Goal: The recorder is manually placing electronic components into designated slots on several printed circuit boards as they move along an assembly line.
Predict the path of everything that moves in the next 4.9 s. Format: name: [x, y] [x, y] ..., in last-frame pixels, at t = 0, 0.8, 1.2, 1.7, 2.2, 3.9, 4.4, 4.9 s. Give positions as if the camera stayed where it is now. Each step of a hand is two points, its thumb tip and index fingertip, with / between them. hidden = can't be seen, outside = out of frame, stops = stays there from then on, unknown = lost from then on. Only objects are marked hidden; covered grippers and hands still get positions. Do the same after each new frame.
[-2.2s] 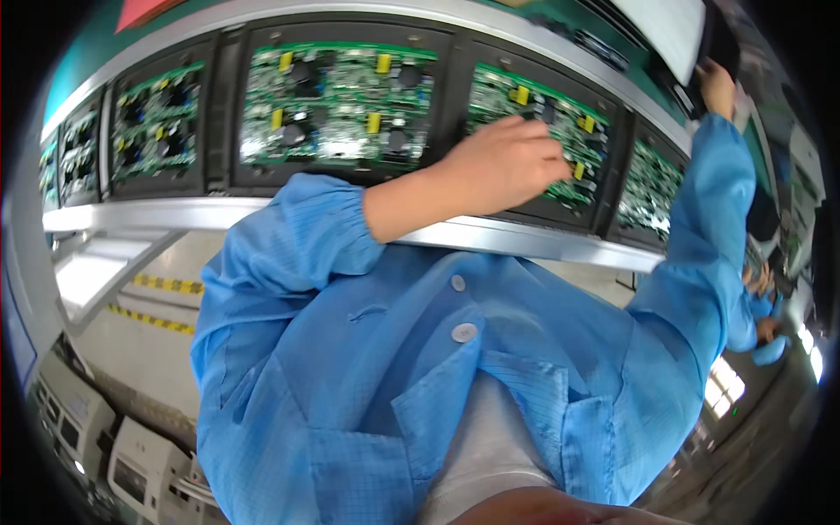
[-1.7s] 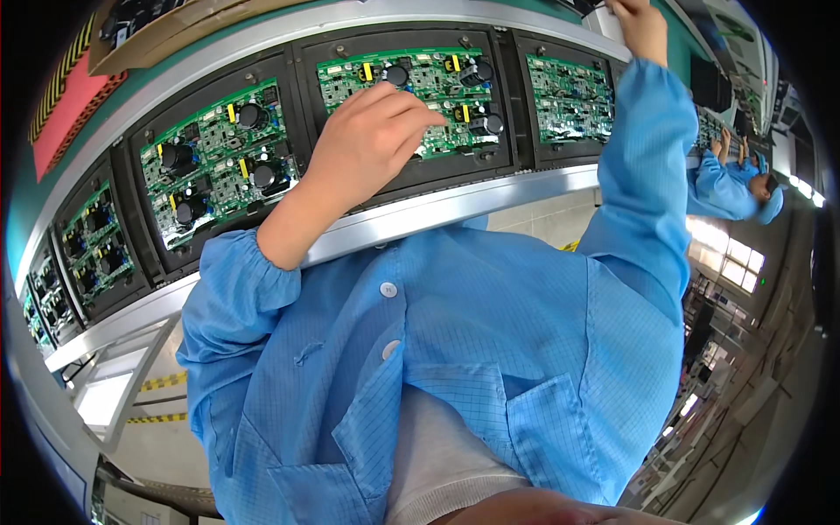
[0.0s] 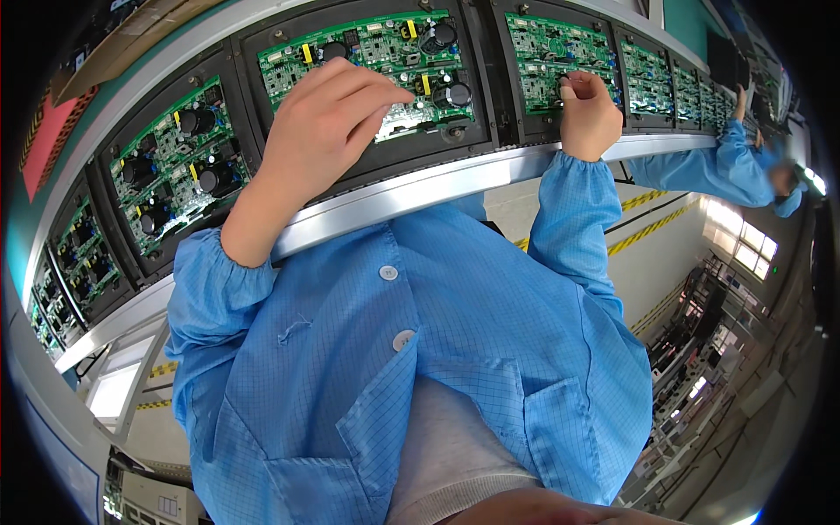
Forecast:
left hand: [386, 108]/[405, 97] [384, 118]/[400, 109] [383, 113]/[395, 108] [387, 117]/[401, 111] [386, 127]/[402, 122] [399, 134]/[423, 124] [405, 133]/[427, 124] [408, 136]/[431, 124]
right hand: [565, 83]/[571, 77] outside outside outside outside [595, 94]/[601, 82] [592, 93]/[600, 82] [591, 93]/[596, 88]

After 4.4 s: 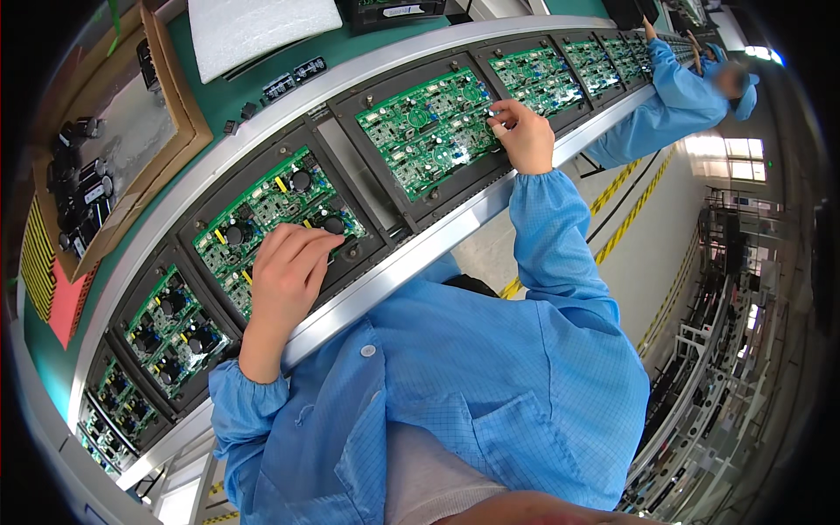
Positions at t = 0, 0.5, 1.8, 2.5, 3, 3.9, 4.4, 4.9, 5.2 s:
bunch of small black components: hidden hidden outside [401, 0] [413, 92] [439, 129] hidden hidden hidden
bunch of small black components: hidden hidden outside [484, 49] [471, 74] [489, 111] hidden hidden hidden
left hand: [323, 252]/[334, 240] [326, 253]/[336, 239] outside [409, 7]/outside [406, 95]/[413, 85] [439, 141]/[448, 125] [438, 129]/[436, 127] [174, 262]/[177, 250] [49, 290]/[42, 281]
right hand: [492, 123]/[494, 108] [490, 124]/[491, 116] outside [486, 55]/[479, 40] [475, 79]/[465, 66] [497, 116]/[492, 107] [532, 118]/[529, 110] [502, 102]/[497, 93] [185, 201]/[179, 195]

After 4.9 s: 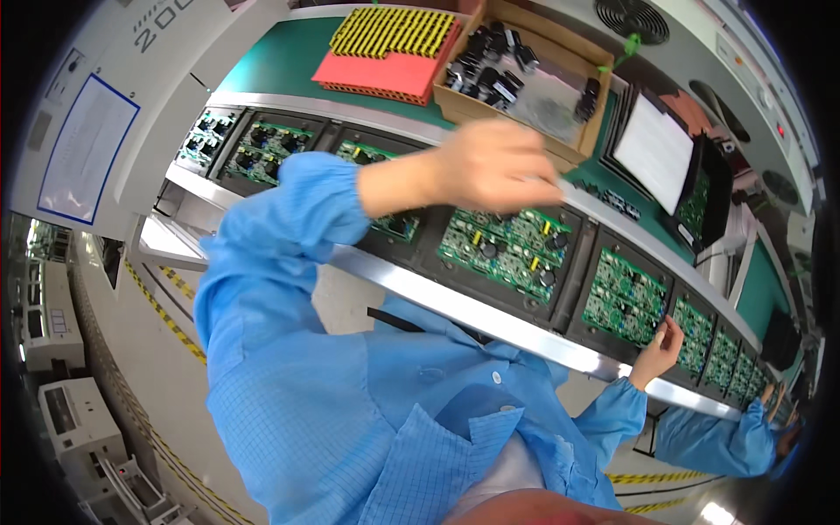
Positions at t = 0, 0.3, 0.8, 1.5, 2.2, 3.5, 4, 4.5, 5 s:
bunch of yellow and black components: hidden hidden [394, 45] [398, 124] [645, 286] [634, 316] [633, 314] hidden hidden
bunch of yellow and black components: hidden hidden [378, 46] [367, 56] [585, 231] [598, 292] [591, 294] hidden hidden
left hand: [530, 189]/[553, 192] [364, 52]/[369, 43] [382, 49]/[384, 43] [364, 61]/[369, 49] [583, 239]/[597, 230] [592, 300]/[603, 296] [583, 295]/[596, 293] [522, 106]/[539, 102] [508, 101]/[525, 83]
right hand: [666, 325]/[668, 318] [553, 180]/[552, 172] [392, 56]/[394, 45] [407, 130]/[398, 108] [641, 289]/[647, 277] [631, 322]/[639, 310] [631, 318]/[638, 309] [647, 301]/[657, 286] [522, 80]/[518, 64]

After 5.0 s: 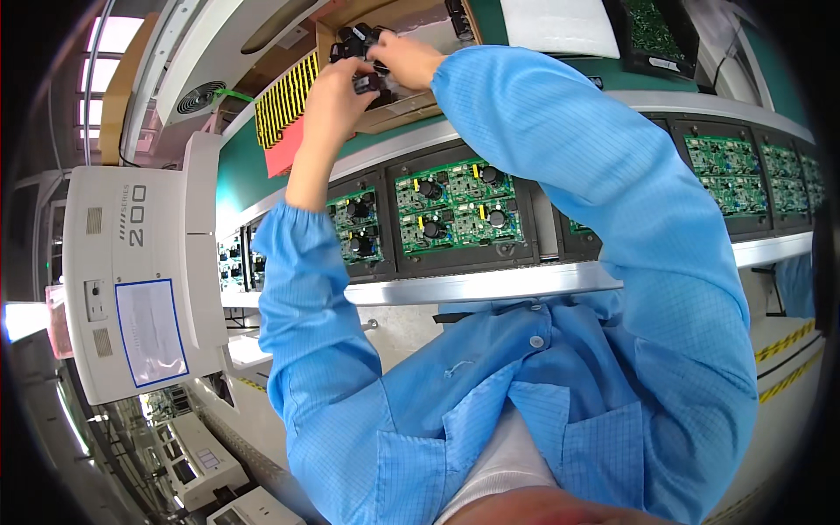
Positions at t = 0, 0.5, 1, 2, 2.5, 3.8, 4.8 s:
large black cylindrical capacitor: [367, 83] [552, 153] [602, 157] [601, 160] [608, 166] [601, 163] [601, 163]
large black cylindrical capacitor: [379, 63] [514, 86] [668, 158] [663, 150] [659, 158] stops
large black cylindrical capacitor: hidden hidden hidden hidden hidden [467, 28] [596, 149]
left hand: [377, 92]/[374, 68] [548, 170]/[565, 144] [597, 168]/[612, 150] [591, 160]/[613, 150] [596, 165]/[615, 156] [478, 31]/[469, 21] [567, 130]/[602, 128]
right hand: [386, 58]/[372, 50] [495, 15]/outside [675, 171]/[668, 149] [653, 154]/[666, 144] [706, 192]/[707, 186] [703, 220]/[702, 215] [581, 153]/[595, 121]

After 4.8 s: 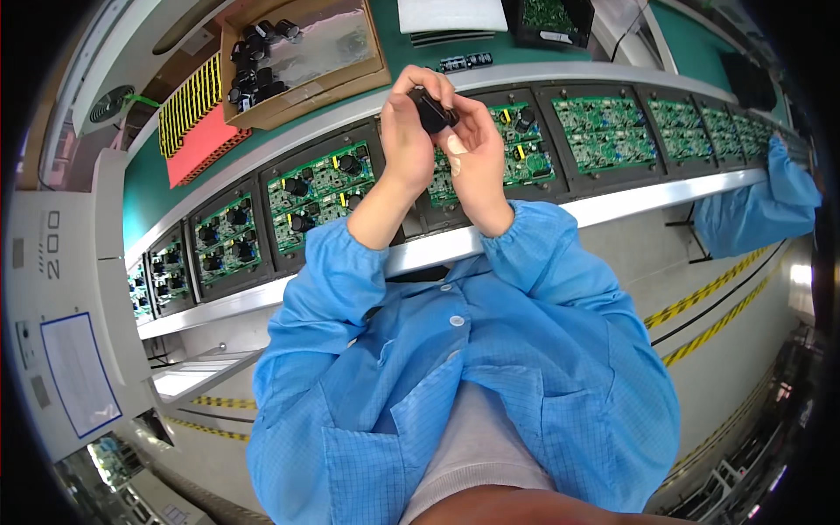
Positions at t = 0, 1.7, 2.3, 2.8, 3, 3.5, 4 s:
large black cylindrical capacitor: [425, 109] [469, 172] hidden hidden hidden [468, 176] [468, 176]
large black cylindrical capacitor: [444, 114] [535, 162] stops
left hand: [389, 95]/[439, 93] [464, 183]/[477, 162] [458, 184]/[474, 169] [465, 176]/[475, 169] [472, 175]/[481, 170] [418, 234]/[426, 222] [404, 242]/[413, 231]
right hand: [429, 125]/[443, 94] [532, 171]/[532, 151] [530, 174]/[534, 151] [576, 29]/[573, 19] [557, 6]/outside [556, 9]/[555, 4] [553, 6]/[558, 6]

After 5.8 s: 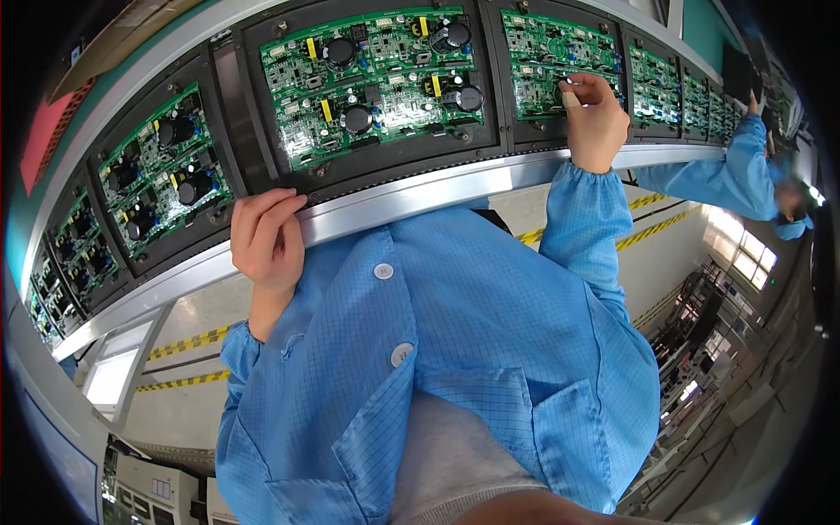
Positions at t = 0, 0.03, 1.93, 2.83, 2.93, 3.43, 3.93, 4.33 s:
left hand: [284, 207]/[296, 196] [285, 207]/[297, 196] [299, 200]/[312, 189] [305, 198]/[316, 189] [303, 195]/[316, 188] [314, 204]/[329, 207] unknown
right hand: [563, 87]/[572, 78] [563, 87]/[571, 79] outside [606, 95]/[614, 82] [604, 91]/[613, 79] [605, 87]/[615, 80] unknown

